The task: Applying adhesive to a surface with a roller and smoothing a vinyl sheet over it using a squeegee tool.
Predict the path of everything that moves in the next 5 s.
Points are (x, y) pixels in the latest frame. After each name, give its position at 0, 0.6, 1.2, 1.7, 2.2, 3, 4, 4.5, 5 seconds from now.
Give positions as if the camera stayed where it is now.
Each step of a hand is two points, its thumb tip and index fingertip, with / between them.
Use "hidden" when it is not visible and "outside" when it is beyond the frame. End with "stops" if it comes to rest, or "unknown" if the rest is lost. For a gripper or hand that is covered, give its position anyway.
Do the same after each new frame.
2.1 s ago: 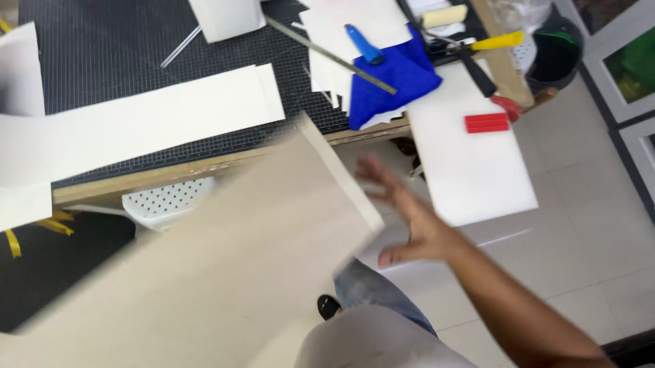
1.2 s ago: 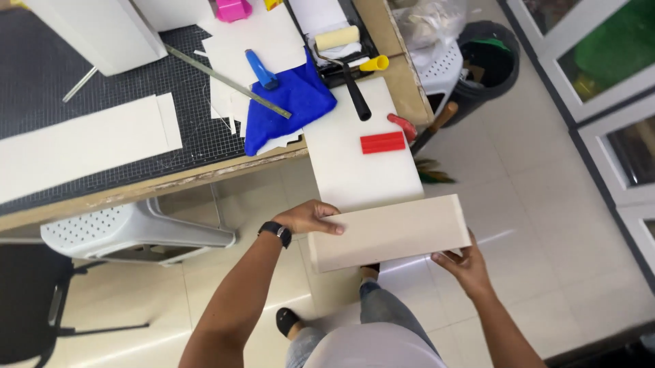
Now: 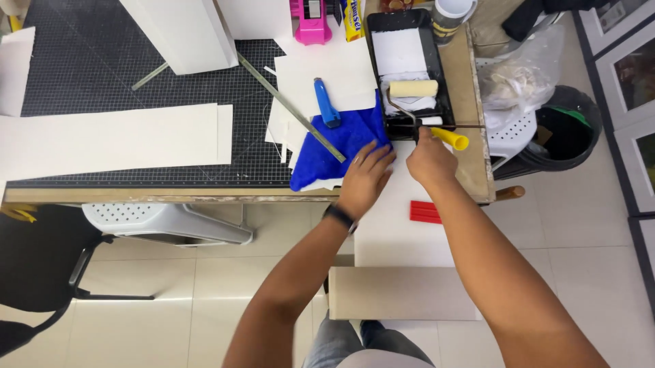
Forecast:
beige cardboard box: (401, 293) (401, 293) (401, 293) (401, 293) (401, 293) (401, 293) (401, 293) (417, 289) (424, 292)
paint roller with black handle: (411, 107) (403, 62) (411, 68) (414, 98) (411, 71) (414, 104) (439, 268) (456, 312) (504, 317)
left hand: (392, 170)/(397, 152) (398, 132)/(401, 128) (392, 135)/(395, 128) (384, 143)/(395, 129) (383, 147)/(396, 132) (381, 151)/(394, 133) (319, 329)/(307, 255) (359, 318)/(343, 255) (363, 319)/(353, 260)
right hand: (416, 149)/(422, 130) (418, 86)/(417, 76) (431, 87)/(430, 82) (439, 103)/(438, 105) (434, 88)/(439, 98) (438, 91)/(446, 103) (535, 323)/(517, 295) (561, 337)/(521, 328) (603, 353)/(572, 329)

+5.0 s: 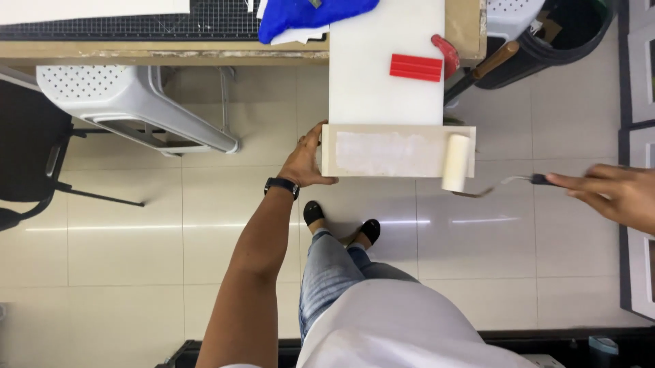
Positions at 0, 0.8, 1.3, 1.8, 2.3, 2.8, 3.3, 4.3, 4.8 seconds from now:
paint roller with black handle: (476, 182) (452, 177) (493, 196) (475, 192) (501, 173) (464, 155) (353, 160) (378, 180) (390, 185)
right hand: (566, 193)/(540, 172) (548, 181)/(524, 171) (525, 267)/(529, 245) (499, 257)/(505, 235) (597, 194)/(576, 173) (557, 166)/(531, 152) (441, 154)/(422, 151) (465, 177)/(441, 173) (479, 182)/(457, 181)

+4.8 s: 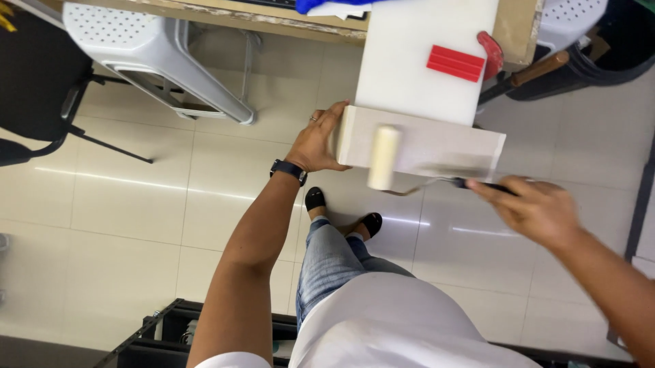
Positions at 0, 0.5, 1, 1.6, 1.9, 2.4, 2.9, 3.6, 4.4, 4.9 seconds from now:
beige cardboard box: (422, 144) (418, 143) (417, 146) (423, 147) (420, 145) (413, 144) (398, 141) stops
paint roller with black handle: (407, 179) (446, 187) (377, 152) (434, 185) (519, 202) outside outside outside stops
left hand: (348, 170)/(346, 102) (347, 170)/(345, 101) (348, 166)/(344, 102) (348, 165)/(348, 102) (346, 166)/(344, 102) (343, 168)/(335, 100) (198, 139)/(174, 112) (154, 130)/(143, 106) (131, 53)/(155, 50) outside
right hand: (499, 191)/(477, 187) (529, 208)/(513, 196) (470, 154)/(456, 150) (552, 195)/(527, 191) (620, 237)/(604, 211) (499, 22)/outside outside outside outside unknown

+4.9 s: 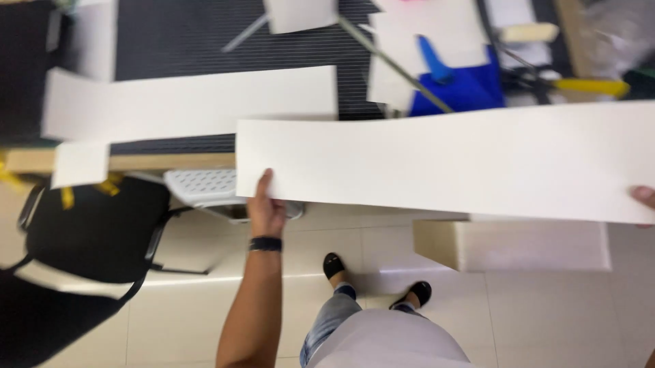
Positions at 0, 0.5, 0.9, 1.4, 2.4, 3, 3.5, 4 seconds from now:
long white vinyl sheet: (450, 164) outside outside outside (615, 262) (600, 262) (590, 257) (581, 255)
left hand: (272, 168)/(271, 172) (548, 187)/(536, 172) outside outside (477, 265)/(472, 268) (467, 263)/(463, 264) stops

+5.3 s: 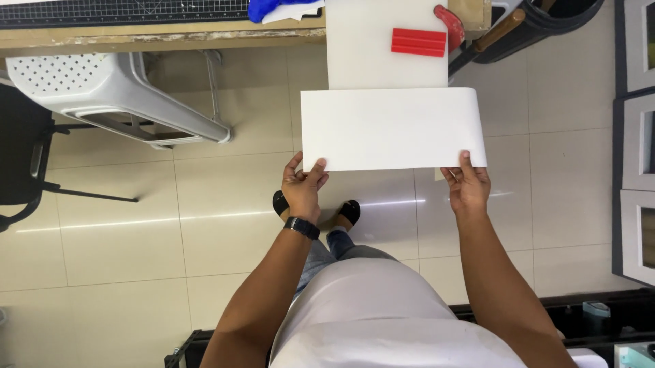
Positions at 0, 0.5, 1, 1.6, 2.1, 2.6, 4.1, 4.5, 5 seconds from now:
long white vinyl sheet: (394, 129) (392, 129) (389, 133) (400, 133) (410, 134) (400, 133) (405, 124) stops
red squeegee: (419, 42) (419, 42) (419, 42) (407, 44) (358, 153) (330, 140) (335, 142) (344, 154) (373, 147)
left hand: (321, 163)/(302, 158) (323, 161)/(283, 148) (388, 150)/(388, 119) (329, 142)/(315, 139) (327, 136)/(328, 139) (304, 124)/(322, 133) (308, 116)/(325, 127) (321, 121)/(326, 127) (337, 128)/(325, 127)
right hand: (464, 152)/(466, 154) (476, 154)/(464, 168) (396, 144)/(410, 112) (412, 55)/(416, 20) (371, 150)/(360, 139) (344, 145)/(331, 132) (345, 146)/(330, 139) (364, 161)/(351, 145) (392, 166)/(393, 158)

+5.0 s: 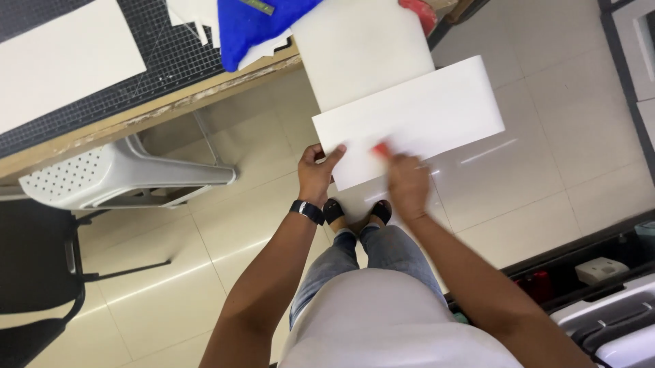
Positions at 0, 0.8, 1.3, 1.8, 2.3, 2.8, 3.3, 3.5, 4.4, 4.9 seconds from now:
long white vinyl sheet: (409, 122) (412, 121) (386, 124) (362, 132) (375, 140) (374, 139) (374, 138) (375, 140) (375, 137) (377, 131)
red squeegee: (383, 151) (562, 121) (453, 170) (445, 183) (451, 116) (435, 104) (429, 91) (436, 113) (388, 102) (402, 152)
left hand: (343, 145)/(329, 146) (344, 146)/(318, 142) (383, 161)/(402, 146) (454, 134)/(455, 121) (413, 163)/(410, 126) (399, 168)/(396, 134) (401, 167)/(397, 133) (399, 167)/(395, 134) (392, 169)/(386, 141) (353, 186)/(277, 156)
right hand: (406, 163)/(405, 155) (541, 133)/(572, 115) (447, 183)/(458, 150) (443, 196)/(449, 162) (455, 123)/(442, 114) (444, 109)/(430, 103) (440, 99)/(426, 93) (445, 118)/(431, 112) (397, 105)/(385, 94) (413, 139)/(400, 135)

